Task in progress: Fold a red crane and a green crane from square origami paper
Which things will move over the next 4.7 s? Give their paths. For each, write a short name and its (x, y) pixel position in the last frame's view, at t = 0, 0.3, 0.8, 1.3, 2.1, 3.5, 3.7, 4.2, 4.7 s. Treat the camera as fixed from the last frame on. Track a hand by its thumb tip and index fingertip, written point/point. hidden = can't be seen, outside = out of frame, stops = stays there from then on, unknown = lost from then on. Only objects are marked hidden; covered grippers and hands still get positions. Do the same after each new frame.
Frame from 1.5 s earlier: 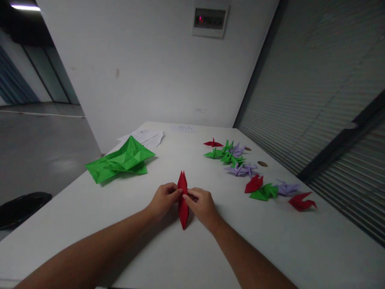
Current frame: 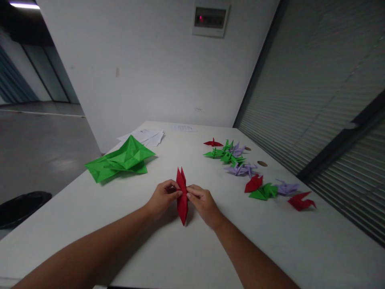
left hand: (185, 193)/(179, 191) (184, 192)/(178, 190) (183, 192)/(178, 191) (184, 193)/(179, 191) (186, 195)/(181, 192) (186, 196)/(180, 196) (188, 198)/(182, 198) (187, 195)/(183, 198) (185, 193)/(177, 190)
right hand: (186, 193)/(179, 192) (186, 193)/(179, 190) (186, 193)/(179, 190) (186, 194)/(180, 193) (183, 194)/(186, 192) (187, 195)/(190, 195) (188, 196)/(190, 195) (186, 195)/(189, 196) (186, 192)/(190, 192)

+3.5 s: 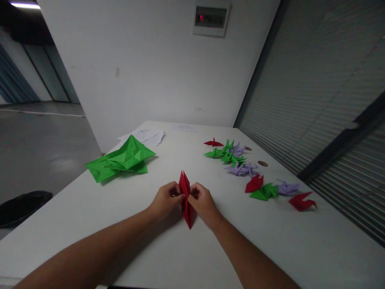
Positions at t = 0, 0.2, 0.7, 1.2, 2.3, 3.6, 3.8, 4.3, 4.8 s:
left hand: (187, 196)/(181, 196) (188, 198)/(183, 198) (188, 196)/(184, 198) (185, 193)/(178, 190) (186, 192)/(177, 192) (187, 200)/(187, 191) (187, 198)/(186, 192) (186, 193)/(184, 193) (185, 192)/(181, 192)

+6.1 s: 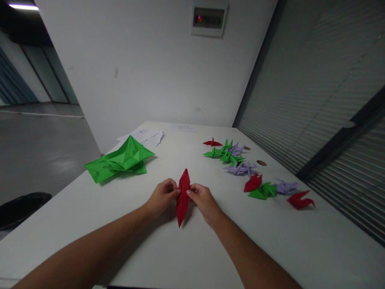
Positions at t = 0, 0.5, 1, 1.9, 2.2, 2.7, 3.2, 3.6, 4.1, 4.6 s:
red origami paper crane: (183, 197) (184, 195) (183, 194) (180, 193) (181, 194) (183, 189) (183, 182) (184, 184) stops
right hand: (184, 191)/(186, 193) (184, 192)/(186, 193) (183, 194)/(183, 194) (186, 196)/(178, 190) (187, 196)/(179, 190) (185, 195)/(182, 191) (185, 191)/(188, 193) (185, 192)/(191, 186) (184, 192)/(188, 189) (185, 192)/(185, 189)

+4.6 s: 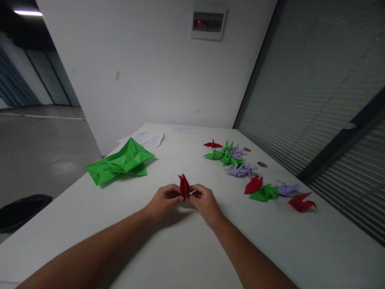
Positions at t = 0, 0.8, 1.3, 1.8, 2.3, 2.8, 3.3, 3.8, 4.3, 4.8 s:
left hand: (185, 199)/(184, 195) (185, 195)/(183, 194) (185, 197)/(182, 188) (185, 198)/(183, 192) (185, 195)/(179, 195) (184, 195)/(179, 193) (183, 194)/(177, 188) (183, 194)/(182, 193) (182, 194)/(180, 193) (183, 194)/(175, 190)
right hand: (185, 194)/(186, 191) (183, 196)/(181, 198) (184, 194)/(184, 205) (185, 197)/(183, 191) (184, 194)/(188, 198) (184, 194)/(189, 199) (185, 195)/(188, 191) (187, 196)/(186, 193) (186, 195)/(185, 195) (186, 194)/(189, 191)

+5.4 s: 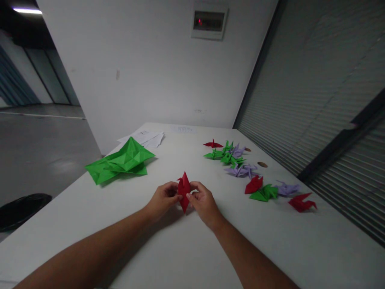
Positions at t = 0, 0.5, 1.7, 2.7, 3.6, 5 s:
red origami paper crane: (184, 192) (184, 194) (185, 195) (184, 201) (184, 203) (183, 204)
left hand: (185, 197)/(182, 191) (185, 195)/(183, 192) (183, 195)/(181, 195) (180, 198)/(181, 197) (179, 202)/(181, 201) (179, 198)/(180, 197)
right hand: (186, 194)/(186, 187) (186, 194)/(186, 191) (187, 195)/(186, 197) (187, 198)/(184, 195) (189, 202)/(184, 199) (188, 202)/(185, 200)

